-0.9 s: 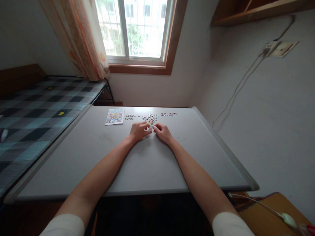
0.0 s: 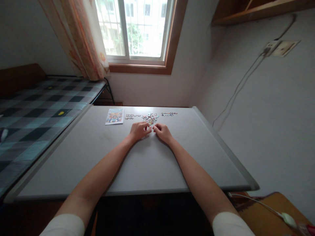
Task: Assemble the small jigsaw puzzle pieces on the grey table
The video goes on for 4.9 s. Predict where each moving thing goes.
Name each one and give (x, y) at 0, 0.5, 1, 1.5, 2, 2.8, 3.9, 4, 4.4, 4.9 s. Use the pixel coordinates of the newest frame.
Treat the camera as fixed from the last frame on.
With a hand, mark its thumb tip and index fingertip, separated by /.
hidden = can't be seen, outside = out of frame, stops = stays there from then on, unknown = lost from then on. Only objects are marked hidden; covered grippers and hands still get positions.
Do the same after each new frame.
left hand: (150, 128)/(149, 130) (150, 128)/(149, 128) (150, 128)/(149, 128) (150, 127)/(151, 125) stops

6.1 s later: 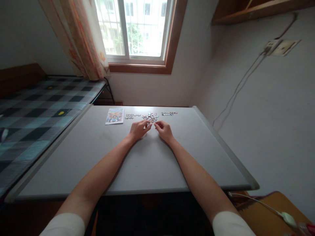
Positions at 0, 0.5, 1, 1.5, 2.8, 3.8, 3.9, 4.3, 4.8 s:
small jigsaw piece: (155, 124) (156, 123) (156, 124) (156, 124) (175, 122) (176, 117) stops
right hand: (155, 124)/(154, 125) (156, 123)/(155, 125) (156, 123)/(155, 124) (155, 123)/(155, 124) (178, 122)/(178, 120) (170, 120)/(177, 117) stops

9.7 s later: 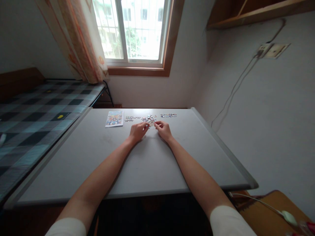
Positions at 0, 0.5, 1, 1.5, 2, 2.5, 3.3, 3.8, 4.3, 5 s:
left hand: (149, 126)/(149, 126) (149, 126)/(149, 127) (149, 127)/(150, 125) (149, 127)/(150, 127) (149, 126)/(149, 126) (149, 127)/(149, 127) (148, 127)/(149, 127) (151, 127)/(150, 124) (148, 126)/(148, 126) (144, 127)/(139, 126)

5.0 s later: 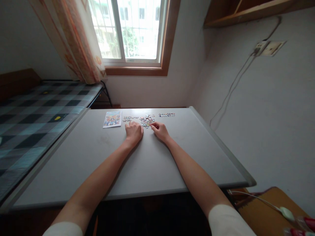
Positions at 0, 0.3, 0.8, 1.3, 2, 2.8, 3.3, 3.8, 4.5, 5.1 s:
left hand: (142, 127)/(137, 126) (145, 128)/(138, 122) (145, 127)/(137, 121) (145, 127)/(136, 120) (144, 126)/(135, 120) (144, 127)/(136, 120) (144, 127)/(135, 120) (144, 127)/(135, 120) (143, 126)/(139, 120) (144, 127)/(142, 125)

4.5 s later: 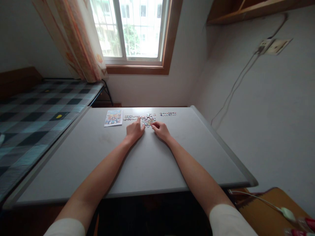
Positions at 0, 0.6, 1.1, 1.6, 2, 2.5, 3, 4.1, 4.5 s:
left hand: (144, 125)/(140, 119) (145, 126)/(143, 124) (145, 126)/(143, 124) (145, 126)/(143, 124) (144, 127)/(143, 125) (144, 126)/(142, 125) (144, 125)/(142, 125) (148, 127)/(149, 124) (148, 126)/(148, 123)

